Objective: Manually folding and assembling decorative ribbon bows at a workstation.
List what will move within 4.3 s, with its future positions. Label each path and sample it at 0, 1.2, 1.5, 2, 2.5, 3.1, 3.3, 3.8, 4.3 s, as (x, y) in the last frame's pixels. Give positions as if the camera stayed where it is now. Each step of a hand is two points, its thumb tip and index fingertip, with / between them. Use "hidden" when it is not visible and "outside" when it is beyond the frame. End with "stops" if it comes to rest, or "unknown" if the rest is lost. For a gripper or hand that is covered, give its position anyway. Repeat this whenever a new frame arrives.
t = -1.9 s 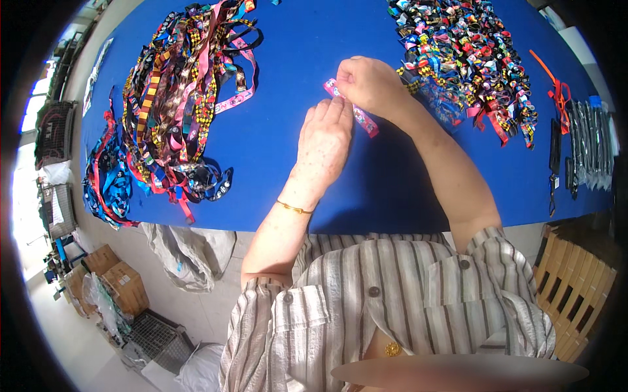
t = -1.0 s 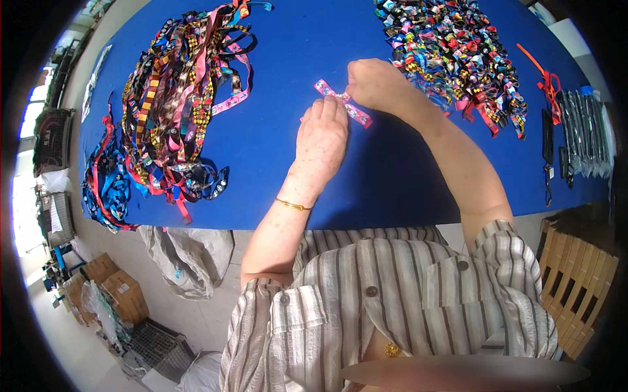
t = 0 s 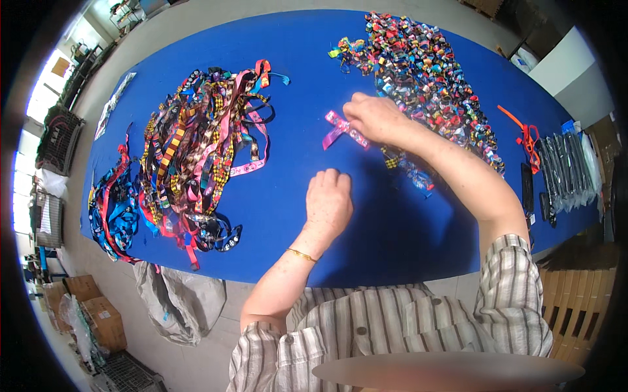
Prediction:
pink patterned ribbon bow: (345, 127) (360, 62) (355, 61) (355, 63) (348, 64) (353, 61) stops
left hand: (343, 188)/(345, 178) (364, 174)/(367, 170) (363, 175)/(366, 171) (363, 176)/(366, 171) (364, 175)/(367, 171) (365, 174)/(368, 170) (364, 175)/(367, 170) (362, 169)/(364, 166) (360, 171)/(362, 167)
right hand: (353, 122)/(354, 118) (366, 61)/(368, 57) (368, 58)/(364, 55) (366, 61)/(364, 57) (355, 71)/(354, 69) (354, 87)/(351, 81) (350, 148)/(342, 144) (347, 250)/(343, 247) (340, 248)/(338, 243)

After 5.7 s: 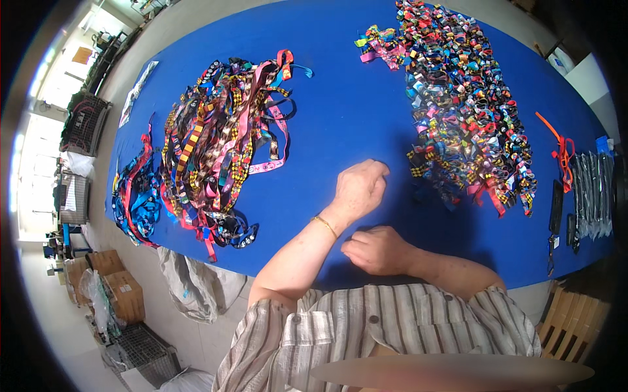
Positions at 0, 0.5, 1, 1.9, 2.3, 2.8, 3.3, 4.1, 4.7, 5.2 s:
mauve floral ribbon: hidden hidden (204, 125) (263, 143) (295, 171) stops
left hand: (377, 175)/(383, 173) (321, 146)/(327, 139) (214, 129)/(204, 121) (289, 155)/(283, 153) (232, 133)/(225, 131) (271, 157)/(270, 149) (278, 172)/(274, 155) stops

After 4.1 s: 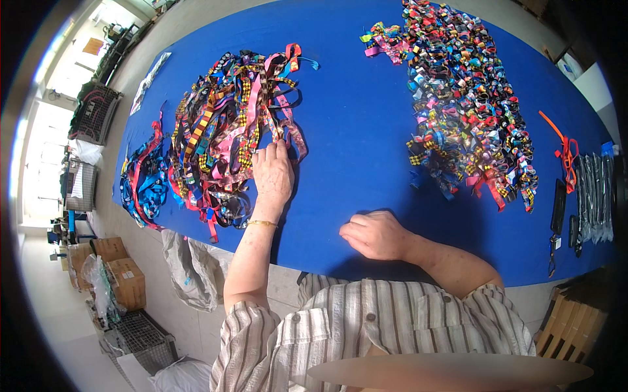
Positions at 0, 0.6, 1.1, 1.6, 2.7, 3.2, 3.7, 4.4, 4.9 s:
multicolored ribbon with brown reverse: hidden hidden hidden (250, 128) (254, 115) (336, 203) (359, 240) (387, 212) (420, 162)
left hand: (284, 157)/(280, 140) (283, 156)/(281, 141) (285, 155)/(283, 141) (257, 139)/(253, 127) (256, 139)/(255, 132) (337, 234)/(345, 213) (350, 248)/(349, 219) (364, 200)/(375, 192) (368, 169)/(374, 162)

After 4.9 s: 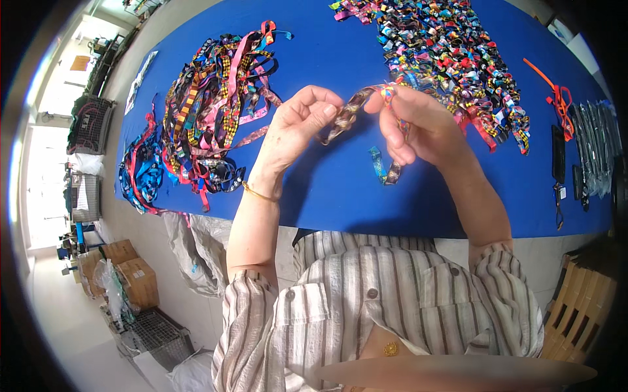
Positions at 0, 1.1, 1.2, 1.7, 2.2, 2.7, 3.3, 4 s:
multicolored ribbon with brown reverse: (383, 89) (373, 101) (376, 99) (355, 100) (343, 105) (337, 107) (362, 110) (388, 94)
left hand: (334, 105)/(342, 101) (361, 109)/(360, 109) (361, 109)/(361, 107) (351, 112)/(354, 109) (342, 105)/(345, 111) (331, 102)/(334, 106) (358, 125)/(359, 123) (337, 142)/(353, 124)
right hand: (399, 92)/(367, 111) (381, 112)/(359, 106) (383, 107)/(360, 99) (361, 109)/(341, 100) (352, 121)/(343, 102) (352, 125)/(352, 117) (356, 120)/(360, 114) (389, 90)/(388, 91)

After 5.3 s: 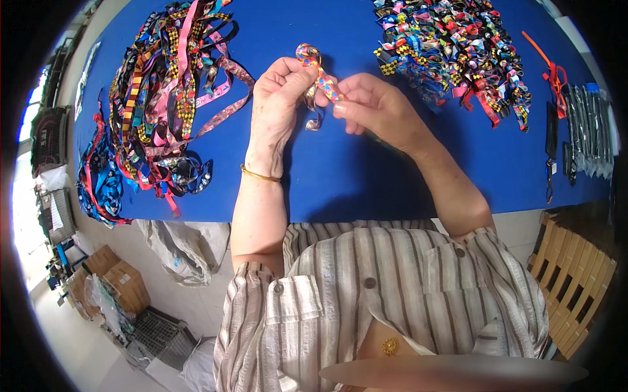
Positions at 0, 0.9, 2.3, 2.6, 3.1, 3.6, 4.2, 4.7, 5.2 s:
multicolored ribbon with brown reverse: (322, 80) (317, 83) (336, 81) (341, 87) (335, 81) (342, 98) (343, 92) (342, 83) (334, 74)
left hand: (312, 68)/(314, 69) (289, 64)/(299, 66) (328, 81)/(335, 76) (325, 76)/(330, 72) (311, 73)/(319, 69) (328, 90)/(332, 88) (337, 87)/(340, 84) (330, 78)/(334, 70) (303, 66)/(309, 59)
right hand: (338, 107)/(335, 97) (356, 82)/(348, 84) (360, 78)/(345, 78) (370, 70)/(355, 62) (374, 68)/(373, 59) (366, 74)/(362, 68) (358, 80)/(355, 73) (356, 83)/(354, 87) (364, 76)/(364, 77)

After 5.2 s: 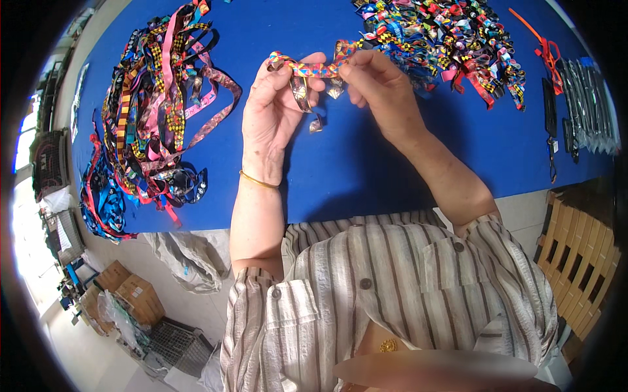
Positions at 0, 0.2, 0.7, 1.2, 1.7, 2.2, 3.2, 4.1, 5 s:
multicolored ribbon with brown reverse: (314, 71) (309, 78) (324, 76) (325, 76) (327, 84) (325, 86) (318, 85) (327, 91) (327, 83)
left hand: (282, 67)/(287, 59) (282, 69)/(291, 61) (302, 68)/(308, 73) (312, 76)/(323, 71) (321, 87)/(317, 81) (333, 90)/(327, 84) (313, 81)/(308, 86) (331, 102)/(311, 98) (330, 89)/(313, 94)
right hand: (345, 69)/(345, 71) (344, 70)/(346, 73) (346, 73)/(345, 78) (341, 80)/(337, 83) (341, 90)/(344, 92) (343, 90)/(350, 90) (336, 96)/(333, 84) (344, 104)/(335, 77) (338, 97)/(337, 81)

